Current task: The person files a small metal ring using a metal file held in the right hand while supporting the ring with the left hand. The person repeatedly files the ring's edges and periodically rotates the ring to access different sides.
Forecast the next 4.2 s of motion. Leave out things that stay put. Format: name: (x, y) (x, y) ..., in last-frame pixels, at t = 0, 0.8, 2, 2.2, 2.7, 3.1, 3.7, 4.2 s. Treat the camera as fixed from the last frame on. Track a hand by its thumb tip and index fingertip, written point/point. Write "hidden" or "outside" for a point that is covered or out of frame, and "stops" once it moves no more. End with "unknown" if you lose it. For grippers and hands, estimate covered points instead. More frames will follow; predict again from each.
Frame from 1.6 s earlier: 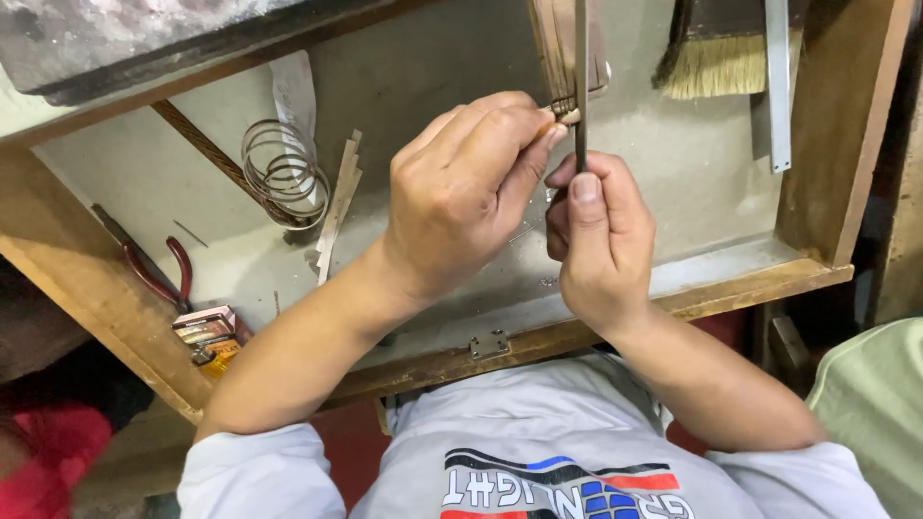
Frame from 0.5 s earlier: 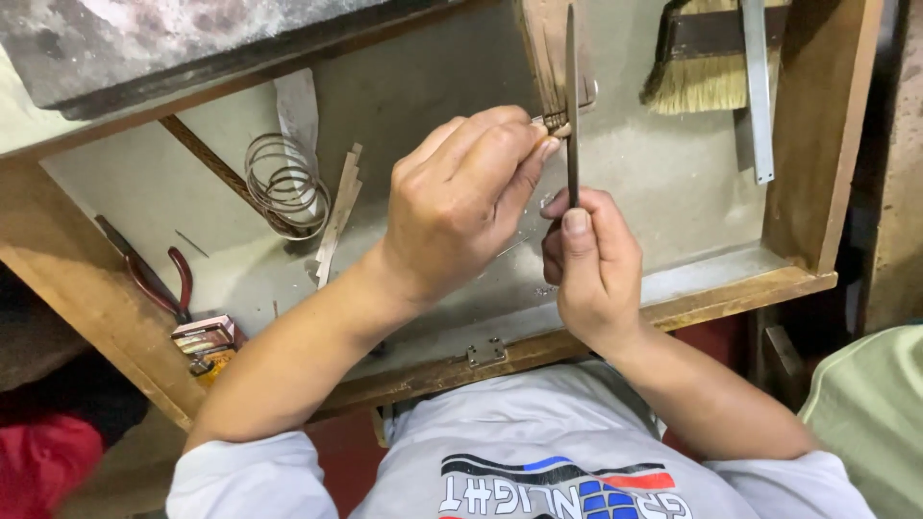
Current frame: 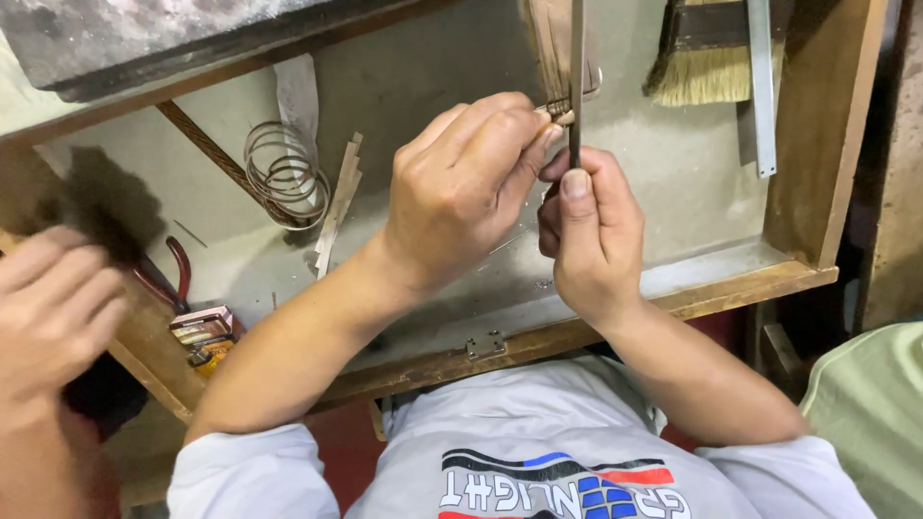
metal file with red handle: (577, 87) (809, 163) (642, 14) (662, 37) (572, 110) (571, 113) (573, 76) (574, 66)
flat silver metal ring: (570, 107) (586, 223) (566, 111) (570, 101) (573, 104) (567, 101) (567, 95) (570, 103)
left hand: (547, 125)/(537, 135) (545, 204)/(540, 209) (540, 127)/(533, 110) (550, 125)/(540, 112) (553, 117)/(542, 115) (555, 117)/(542, 119) stops
right hand: (579, 177)/(552, 182) (699, 260)/(689, 248) (602, 101)/(592, 98) (635, 150)/(606, 123) (591, 211)/(590, 153) (581, 214)/(589, 158) (584, 197)/(593, 135) (583, 194)/(588, 133)

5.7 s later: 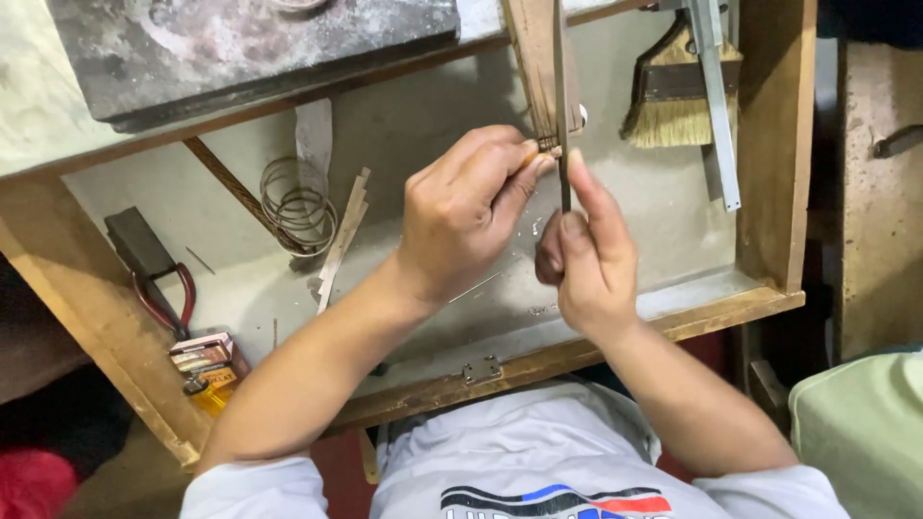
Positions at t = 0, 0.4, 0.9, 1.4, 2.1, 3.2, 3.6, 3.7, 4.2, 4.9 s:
metal file with red handle: (562, 121) (563, 138) (564, 165) (562, 134) (566, 139) (565, 136) (561, 132) (564, 122) (563, 127) (564, 143)
right hand: (578, 225)/(582, 168) (571, 240)/(580, 187) (573, 251)/(580, 200) (574, 225)/(580, 171) (576, 228)/(582, 174) (573, 235)/(580, 180) (571, 226)/(579, 170) (572, 227)/(580, 171) (570, 230)/(578, 175) (571, 238)/(579, 184)

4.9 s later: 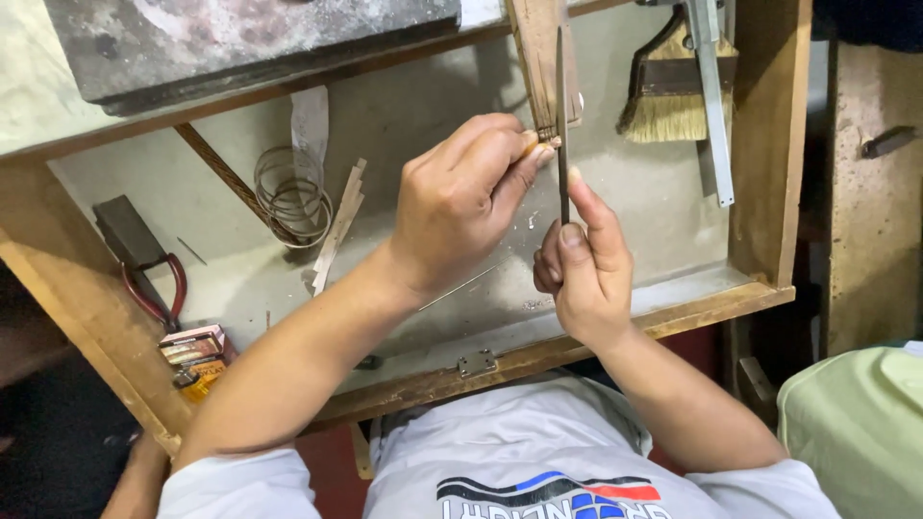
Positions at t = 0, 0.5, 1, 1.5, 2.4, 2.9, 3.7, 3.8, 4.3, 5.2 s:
metal file with red handle: (562, 136) (602, 132) (751, 137) (759, 119) (610, 281) (609, 332) (597, 322) (590, 333) (647, 197) (772, 195)
flat silver metal ring: (555, 134) (560, 134) (573, 225) (586, 215) (594, 307) (587, 294) (584, 290) (581, 290) (596, 292) (597, 306)
left hand: (542, 148)/(524, 155) (542, 154)/(527, 152) (546, 218)/(546, 226) (554, 214)/(563, 220) (575, 320)/(580, 315) (566, 323)/(590, 321) (566, 315)/(585, 316) (569, 319)/(586, 317) (563, 275)/(580, 253) (561, 288)/(576, 324)
right hand: (568, 232)/(577, 177) (599, 236)/(618, 179) (687, 250)/(694, 191) (701, 245)/(650, 211) (626, 302)/(628, 288) (632, 313)/(623, 293) (625, 301)/(617, 290) (624, 302)/(612, 290) (650, 261)/(628, 228) (620, 269)/(601, 247)

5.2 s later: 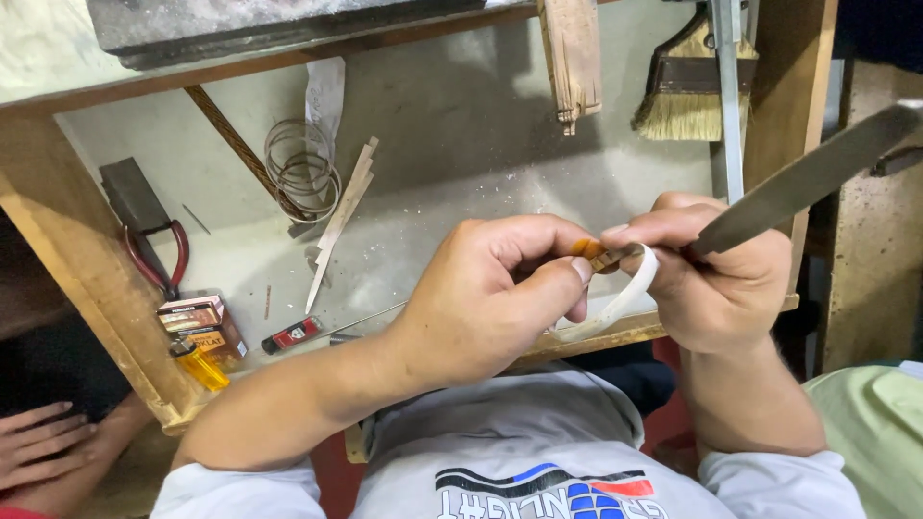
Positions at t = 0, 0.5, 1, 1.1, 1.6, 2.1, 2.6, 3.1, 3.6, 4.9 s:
metal file with red handle: (796, 185) (735, 205) (689, 94) (691, 90) (599, 113) (582, 110) (580, 132) (583, 104) (579, 139) (581, 104)
flat silver metal ring: (611, 288) (602, 291) (582, 213) (574, 191) (571, 123) stops
left hand: (578, 267)/(590, 303) (575, 270)/(589, 303) (556, 182)/(565, 154) (555, 165)/(551, 138) (561, 136)/(548, 133) (561, 132)/(546, 136) stops
right hand: (637, 254)/(618, 232) (626, 249)/(607, 240) (633, 198)/(619, 164) (613, 183)/(620, 165) (602, 210)/(616, 154) (573, 218)/(592, 167) (578, 228)/(592, 176) (577, 212)/(597, 158) (576, 227)/(593, 173) (580, 210)/(596, 155)

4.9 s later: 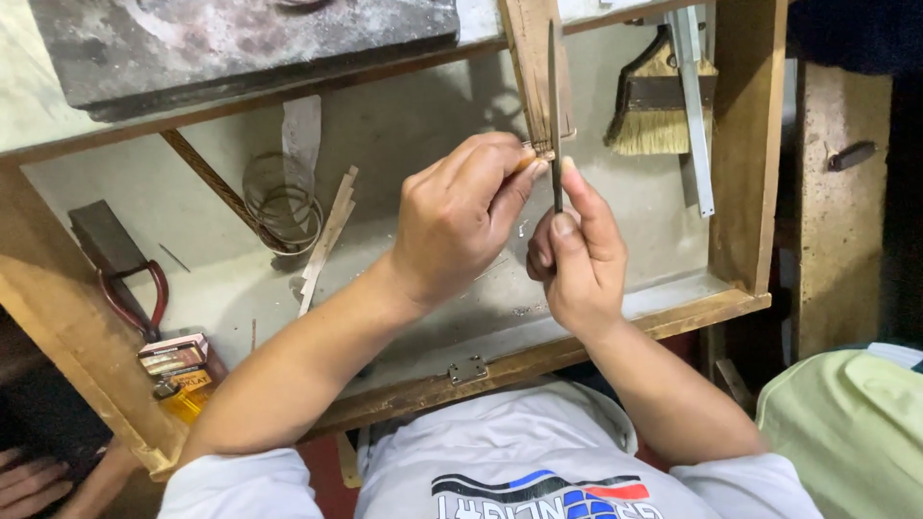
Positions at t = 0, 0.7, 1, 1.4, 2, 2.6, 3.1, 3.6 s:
metal file with red handle: (555, 127) (557, 139) (557, 149) (748, 165) (760, 144) (587, 314) (586, 339) (583, 353)
flat silver metal ring: (548, 150) (551, 150) (553, 151) (587, 274) (588, 283) (602, 333) (602, 315) (598, 320)
left hand: (537, 163)/(522, 170) (538, 161)/(523, 169) (538, 163)/(525, 166) (549, 245)/(554, 237) (562, 272)/(575, 270) (582, 339)/(591, 326) (583, 370)/(593, 356) (583, 377)/(594, 359)
right hand: (561, 228)/(573, 175) (558, 236)/(570, 184) (562, 249)/(573, 195) (669, 272)/(661, 222) (693, 281)/(653, 243) (640, 326)/(641, 317) (651, 323)/(641, 325) (646, 336)/(634, 327)

